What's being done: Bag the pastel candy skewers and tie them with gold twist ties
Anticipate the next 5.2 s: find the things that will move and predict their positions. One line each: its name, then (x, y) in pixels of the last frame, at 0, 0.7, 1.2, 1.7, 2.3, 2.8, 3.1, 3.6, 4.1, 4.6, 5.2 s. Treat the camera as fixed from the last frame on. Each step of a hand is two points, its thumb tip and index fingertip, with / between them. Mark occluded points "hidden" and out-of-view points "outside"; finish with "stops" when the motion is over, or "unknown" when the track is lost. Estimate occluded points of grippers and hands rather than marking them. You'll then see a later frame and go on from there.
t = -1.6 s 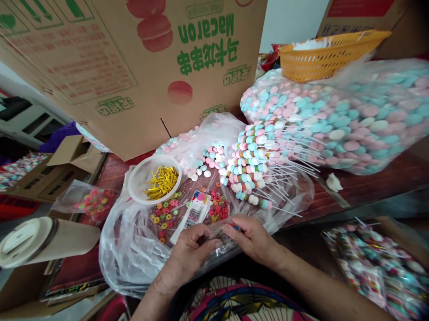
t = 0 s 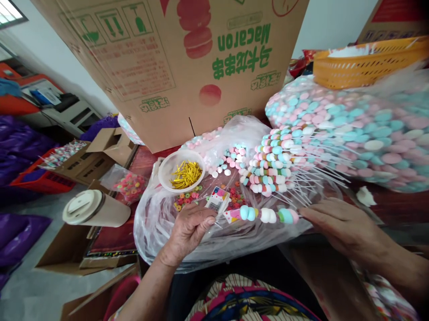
clear printed candy bag: (225, 218) (227, 221) (234, 231) (242, 226) (239, 230) (230, 233) (232, 228) (220, 231) (215, 237) (211, 251) (190, 262)
pastel candy skewer: (268, 215) (271, 209) (276, 221) (255, 223) (243, 229) (231, 232) (231, 229) (218, 234) (214, 238) (209, 252) (187, 264)
left hand: (214, 221)/(219, 219) (215, 221)/(219, 230) (222, 230)/(224, 241) (245, 241)/(246, 229) (258, 250)/(258, 223) (232, 263)/(236, 230) (245, 253)/(249, 231) (234, 236)/(238, 229) (222, 217)/(223, 229) (224, 226)/(227, 232) (210, 246)/(206, 255)
right hand: (318, 217)/(300, 216) (323, 210)/(305, 207) (327, 217)/(306, 215) (299, 218)/(279, 218) (267, 220)/(264, 227) (261, 218)/(257, 222) (247, 218)/(241, 221) (237, 208)/(225, 206) (226, 209)/(219, 187) (217, 220)/(225, 230) (214, 235)/(210, 235)

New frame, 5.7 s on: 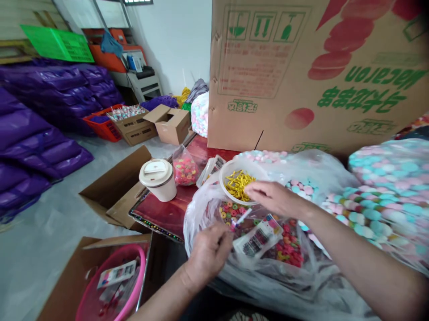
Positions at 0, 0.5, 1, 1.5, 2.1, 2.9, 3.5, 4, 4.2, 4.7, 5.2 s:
clear printed candy bag: (228, 233) (214, 236) (219, 234) (236, 203) (261, 235) (289, 265) (284, 262) (289, 263) (286, 262) (293, 279) (291, 269)
pastel candy skewer: (228, 233) (214, 236) (219, 234) (236, 203) (261, 235) (289, 265) (284, 262) (289, 266) (286, 265) (293, 279) (291, 269)
gold twist tie: hidden hidden (244, 176) (247, 172) (272, 211) (302, 237) (293, 238) (294, 239) (292, 241) (304, 258) (302, 242)
left hand: (231, 236)/(234, 242) (222, 214)/(220, 221) (225, 214)/(222, 219) (241, 182)/(239, 185) (277, 218)/(271, 216) (308, 244)/(297, 236) (307, 247)/(298, 240) (302, 248)/(299, 252) (302, 252)/(299, 262) (314, 263)/(302, 265) (305, 247)/(284, 232)
right hand: (247, 203)/(246, 210) (246, 185)/(244, 190) (247, 176)/(245, 182) (251, 174)/(243, 169) (282, 214)/(270, 201) (320, 241)/(301, 216) (293, 248)/(285, 243) (302, 245)/(298, 252) (298, 248)/(291, 239) (310, 266)/(308, 279) (311, 251)/(300, 258)

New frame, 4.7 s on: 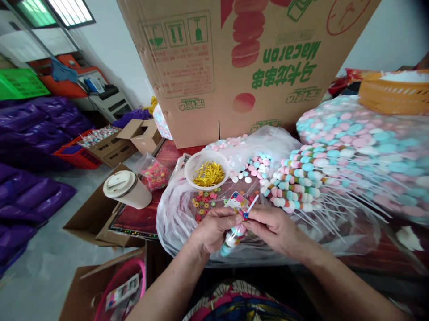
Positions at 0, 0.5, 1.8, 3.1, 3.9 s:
clear printed candy bag: (234, 236) (236, 229) (243, 222) hidden hidden
pastel candy skewer: (234, 236) (236, 229) (243, 224) hidden hidden
gold twist tie: (242, 218) (243, 207) hidden hidden hidden
clear printed candy bag: hidden hidden hidden (234, 209) (247, 203)
left hand: (245, 218)/(244, 224) (241, 209)/(233, 203) (249, 227)/(262, 237) (229, 203)/(226, 207) (244, 210)/(241, 213)
right hand: (246, 222)/(247, 232) (248, 211)/(245, 220) (253, 229)/(253, 242) (337, 253)/(333, 243) (253, 208)/(258, 215)

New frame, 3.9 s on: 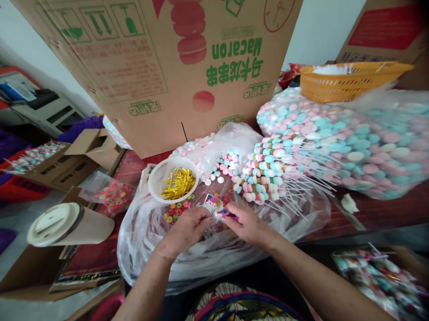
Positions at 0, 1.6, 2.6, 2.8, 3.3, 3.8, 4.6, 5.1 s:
clear printed candy bag: (218, 211) (219, 221) (225, 232) (226, 235) (235, 243) (223, 253) (219, 235) (217, 227)
pastel candy skewer: (255, 197) (258, 209) (248, 225) (243, 227) (241, 239) (235, 241) (229, 228) (237, 222)
left hand: (215, 220)/(214, 223) (206, 227)/(215, 218) (232, 252)/(227, 239) (240, 254)/(235, 237) (253, 278)/(247, 218) (235, 302)/(221, 276) unknown
right hand: (224, 215)/(230, 221) (299, 212)/(281, 208) (287, 215)/(271, 214) (284, 217)/(271, 219) (268, 232)/(262, 241) (274, 226)/(257, 225) (269, 222)/(254, 221) unknown

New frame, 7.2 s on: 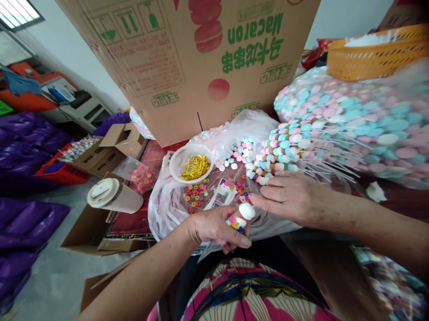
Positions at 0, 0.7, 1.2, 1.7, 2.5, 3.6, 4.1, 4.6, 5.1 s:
clear printed candy bag: (235, 222) (232, 224) (236, 221) (229, 217) (228, 201) (228, 209) (228, 211) (219, 217) (225, 210)
pastel candy skewer: (241, 218) (243, 215) (246, 214) (242, 210) (232, 192) (237, 200) (235, 203) (228, 208) (233, 202)
left hand: (254, 247)/(244, 236) (248, 247)/(251, 235) (247, 253)/(250, 229) (237, 235)/(237, 228) (240, 208)/(238, 205) (242, 214)/(237, 209) (244, 223)/(241, 211) (228, 224)/(224, 193) (236, 226)/(235, 209)
right hand: (267, 199)/(254, 199) (281, 192)/(262, 193) (274, 196)/(261, 200) unknown

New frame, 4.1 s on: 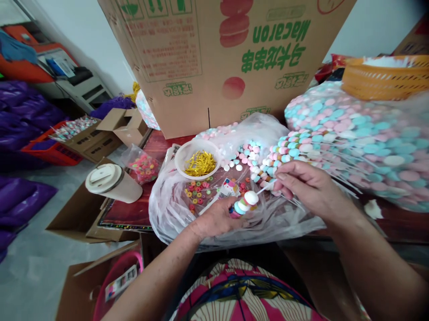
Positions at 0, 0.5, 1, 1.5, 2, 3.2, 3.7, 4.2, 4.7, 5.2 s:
clear printed candy bag: (234, 211) (224, 216) (231, 210) (234, 213) (225, 216) (231, 211) (230, 212) (233, 218) (234, 212) (232, 225)
pastel candy skewer: (243, 204) (235, 208) (242, 203) (243, 206) (238, 207) (237, 206) (243, 200) (239, 212) (238, 208) (236, 219)
left hand: (250, 226)/(247, 213) (234, 225)/(229, 193) (242, 227)/(241, 210) (247, 226)/(245, 188) (225, 235)/(224, 201) (252, 226)/(241, 215) (240, 227)/(237, 219) (252, 239)/(249, 223) (247, 231)/(237, 196) (243, 226)/(241, 216)
right hand: (276, 177)/(274, 180) (263, 184)/(265, 190) (281, 174)/(277, 184) (276, 172)/(276, 184) (269, 174)/(267, 185) (261, 172)/(262, 189) (273, 164)/(276, 175) (262, 174)/(263, 187) (256, 175)/(262, 194) (250, 183)/(257, 202)

